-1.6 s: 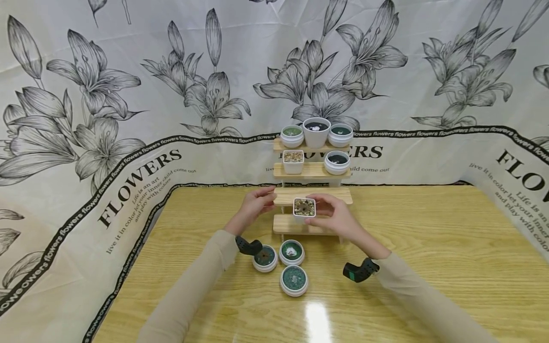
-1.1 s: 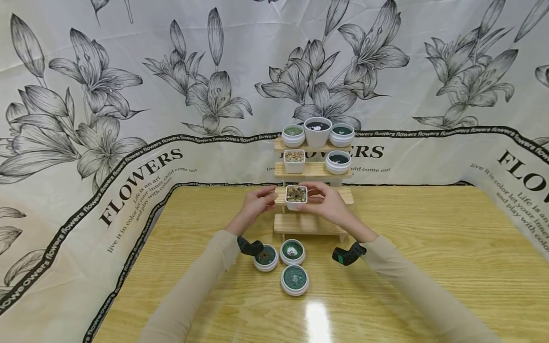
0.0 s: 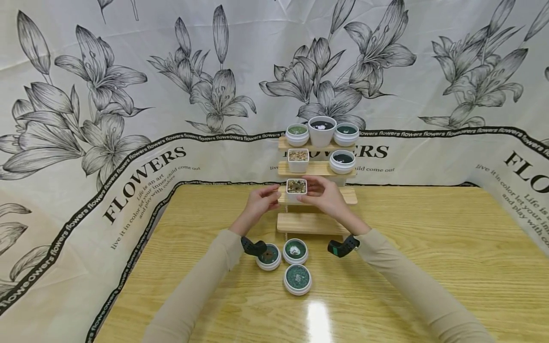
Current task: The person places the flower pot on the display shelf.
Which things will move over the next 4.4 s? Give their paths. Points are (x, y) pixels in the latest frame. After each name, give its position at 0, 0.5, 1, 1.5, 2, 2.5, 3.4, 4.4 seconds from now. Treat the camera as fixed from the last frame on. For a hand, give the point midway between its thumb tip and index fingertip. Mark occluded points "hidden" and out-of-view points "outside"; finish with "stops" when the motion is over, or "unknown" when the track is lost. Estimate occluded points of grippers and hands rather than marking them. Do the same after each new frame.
right hand: (308, 187) (310, 185) (310, 185) (313, 186) (319, 200) (321, 228) (314, 273) (302, 280)

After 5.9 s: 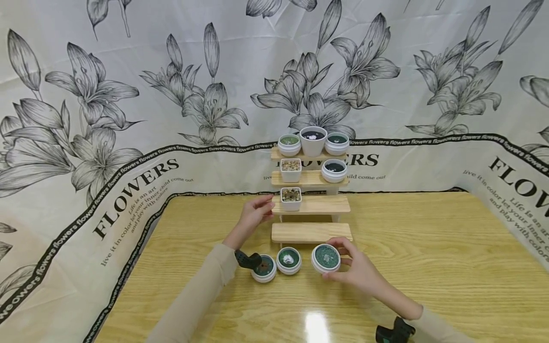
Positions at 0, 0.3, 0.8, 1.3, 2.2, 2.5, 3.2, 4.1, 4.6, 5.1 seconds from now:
round white pot with teal top: (326, 258) (334, 248) (342, 238) (341, 223) (337, 201) stops
right hand: (332, 258) (340, 248) (347, 238) (348, 223) (345, 201) (344, 200) (346, 197) (349, 200) (342, 216) (318, 246)

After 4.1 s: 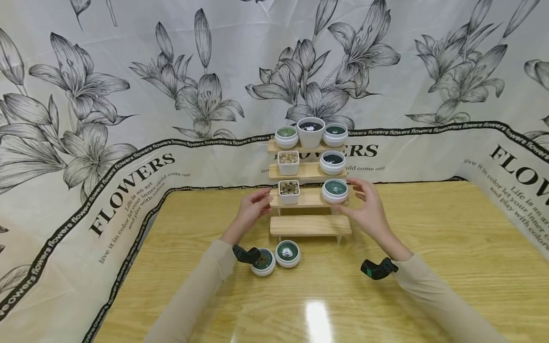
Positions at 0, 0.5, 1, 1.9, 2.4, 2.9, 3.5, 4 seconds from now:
right hand: (348, 193) (341, 209) (317, 240) (301, 255) (297, 254) (295, 256) (297, 260) (300, 251)

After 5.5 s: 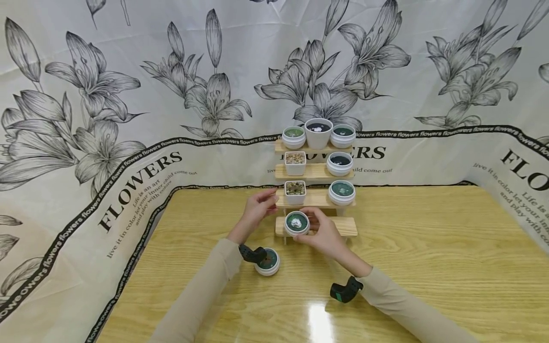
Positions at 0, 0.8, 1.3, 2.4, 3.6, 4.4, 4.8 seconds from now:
right hand: (305, 223) (306, 220) (307, 219) (307, 245) (279, 258) stops

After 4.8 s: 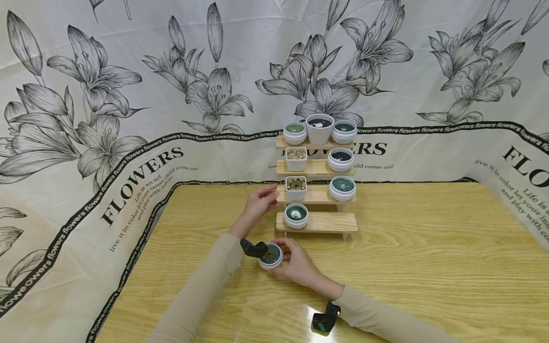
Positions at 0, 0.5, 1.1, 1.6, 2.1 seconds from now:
round white pot with red-speckled green top: (270, 256) (278, 259) (310, 257) (345, 239) (344, 223)
right hand: (278, 256) (288, 259) (317, 257) (352, 239) (351, 223)

